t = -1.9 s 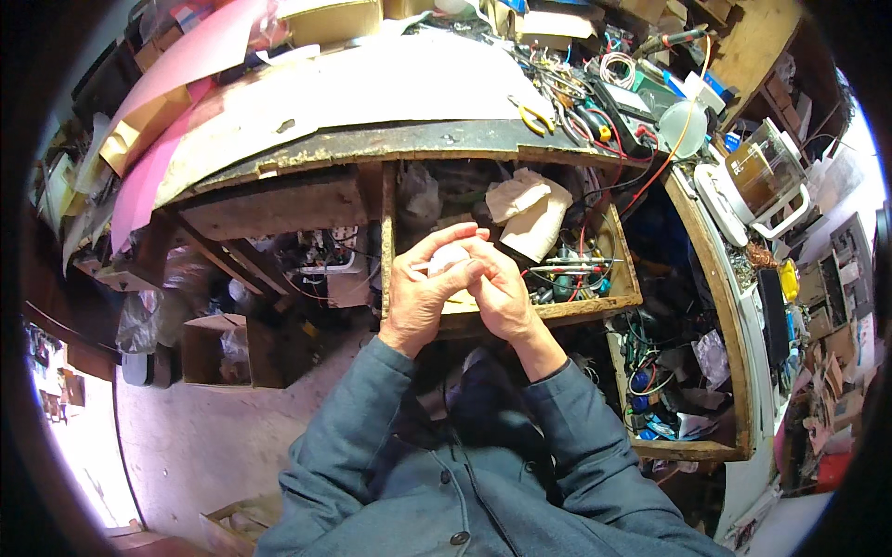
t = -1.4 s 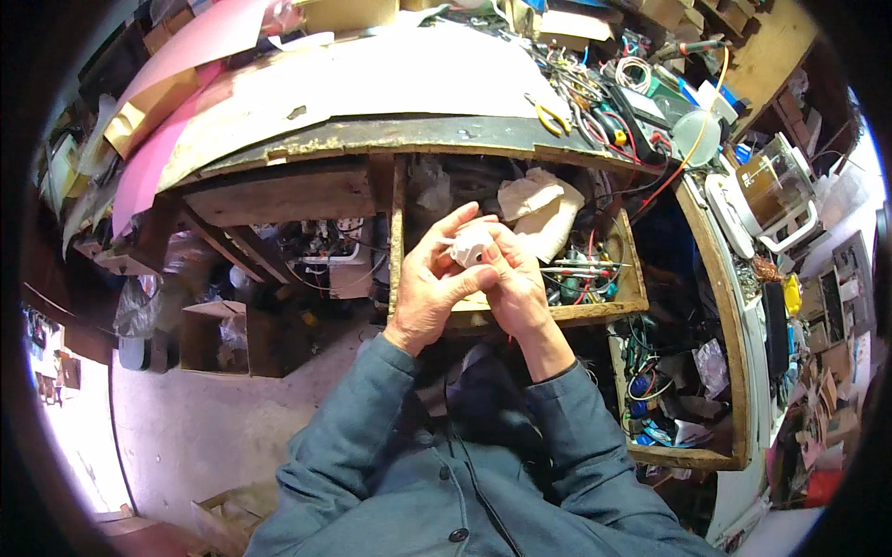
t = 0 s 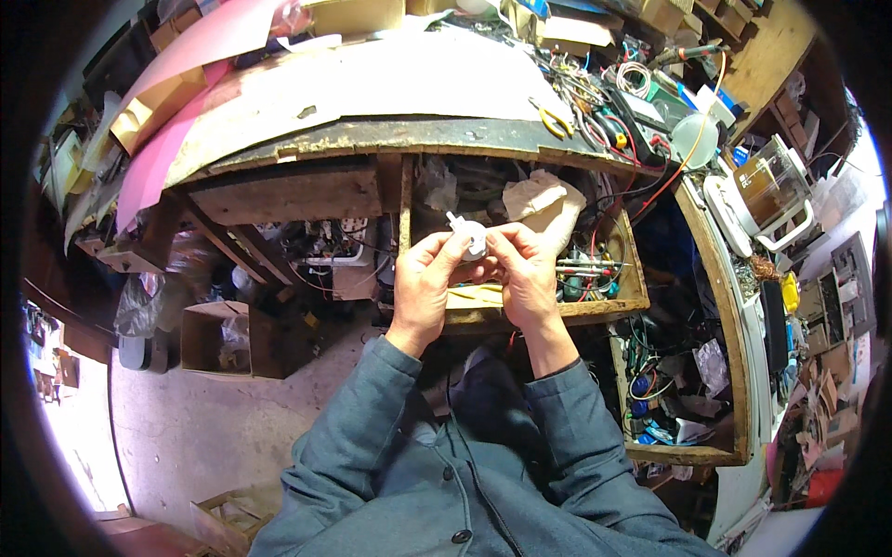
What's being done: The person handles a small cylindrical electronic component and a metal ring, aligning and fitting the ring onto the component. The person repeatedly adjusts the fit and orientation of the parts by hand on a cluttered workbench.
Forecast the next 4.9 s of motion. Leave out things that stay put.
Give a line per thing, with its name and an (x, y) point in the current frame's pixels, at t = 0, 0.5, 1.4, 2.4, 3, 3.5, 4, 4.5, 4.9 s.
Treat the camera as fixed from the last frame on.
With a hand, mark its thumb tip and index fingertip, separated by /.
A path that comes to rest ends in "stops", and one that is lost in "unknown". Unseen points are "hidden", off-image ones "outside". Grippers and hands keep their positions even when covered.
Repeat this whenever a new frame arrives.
left hand: (462, 238)/(474, 235) (471, 241)/(478, 234) (475, 259)/(469, 224) (471, 248)/(446, 210) (458, 247)/(451, 228) (456, 242)/(467, 241) (463, 250)/(458, 226) (472, 255)/(472, 229) (476, 263)/(476, 237)
right hand: (494, 235)/(483, 237) (491, 231)/(481, 235) (497, 235)/(493, 234) (493, 236)/(490, 238) (490, 234)/(487, 243) (486, 240)/(484, 237) (475, 254)/(480, 228) (474, 255)/(480, 227) (474, 262)/(486, 237)

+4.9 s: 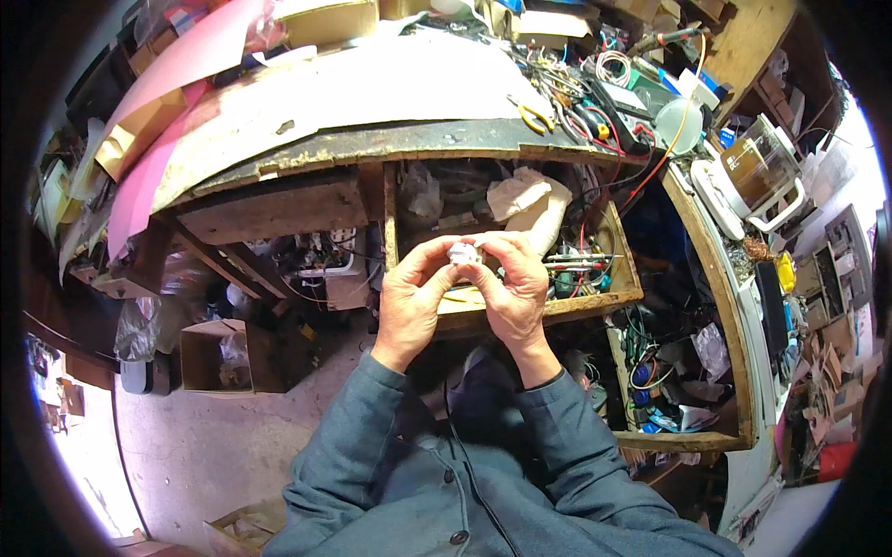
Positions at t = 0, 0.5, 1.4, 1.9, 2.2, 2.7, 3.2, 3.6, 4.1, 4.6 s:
small white cylindrical component: (464, 255) (461, 248) (448, 254) (446, 252) (447, 254) (447, 259) (450, 259) (447, 249) stops
left hand: (463, 267)/(462, 241) (455, 263)/(453, 228) (435, 252)/(453, 232) (424, 248)/(445, 225) (424, 246)/(450, 230) (423, 248)/(451, 232) (426, 246)/(456, 239) (444, 251)/(446, 222) (463, 269)/(448, 221) (462, 270)/(444, 220)
right hand: (461, 266)/(471, 241) (456, 270)/(469, 235) (457, 271)/(458, 230) (452, 270)/(453, 230) (453, 268)/(452, 232) (451, 273)/(449, 235) (456, 270)/(454, 233) (463, 263)/(466, 238) (468, 261)/(472, 247) (468, 257)/(469, 251)

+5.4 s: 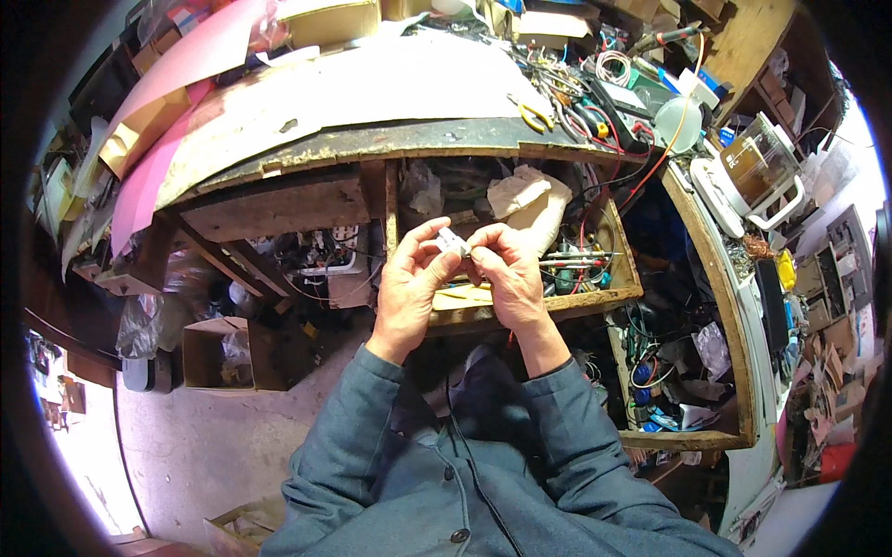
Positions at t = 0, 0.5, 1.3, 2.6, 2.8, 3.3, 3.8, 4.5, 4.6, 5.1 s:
left hand: (453, 253)/(446, 220) (428, 235)/(452, 234) (444, 237)/(440, 218) (461, 259)/(459, 228) (462, 258)/(462, 230) (459, 261)/(460, 232) stops
right hand: (475, 249)/(474, 247) (518, 240)/(510, 244) (395, 321)/(386, 292) (467, 269)/(482, 243) stops

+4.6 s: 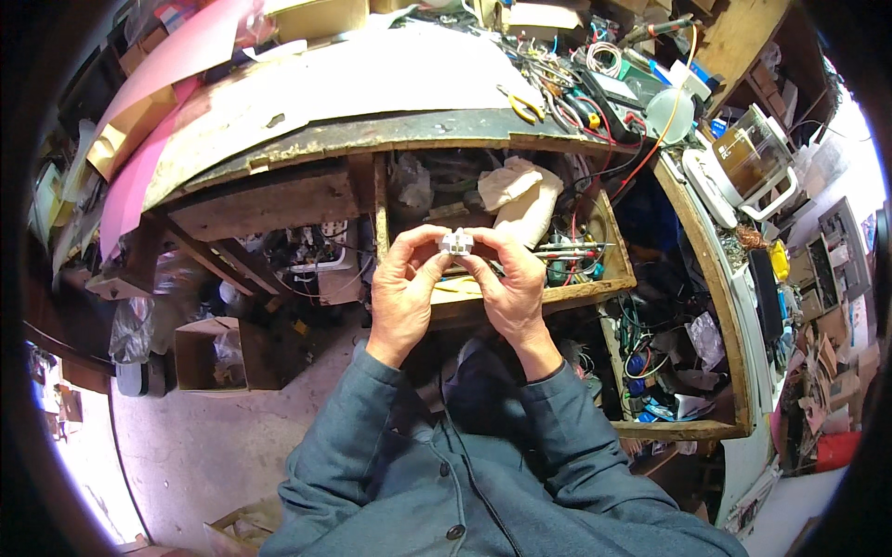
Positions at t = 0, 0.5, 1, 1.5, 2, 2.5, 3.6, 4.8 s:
left hand: (451, 258)/(445, 232) (451, 257)/(447, 227) (453, 260)/(447, 228) (453, 257)/(444, 233) (442, 243)/(443, 233) (441, 243)/(443, 234) (455, 258)/(449, 230) (451, 264)/(449, 232)

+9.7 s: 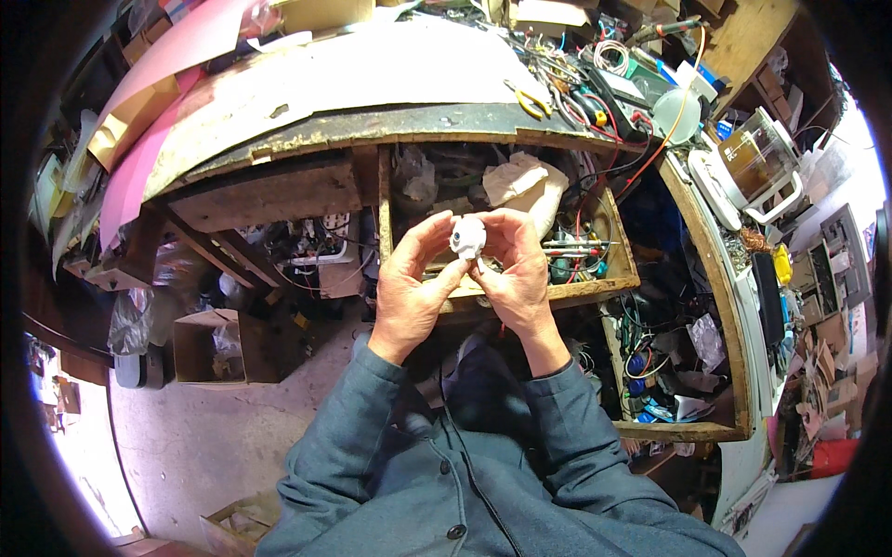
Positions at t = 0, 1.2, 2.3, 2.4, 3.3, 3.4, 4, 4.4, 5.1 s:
left hand: (469, 265)/(451, 216) (445, 246)/(453, 226) (448, 265)/(456, 228) (450, 265)/(456, 228) (450, 264)/(456, 230) (450, 264)/(456, 230) (450, 264)/(458, 230) (450, 264)/(457, 230) (451, 246)/(446, 219)
right hand: (464, 258)/(485, 220) (468, 249)/(473, 232) stops

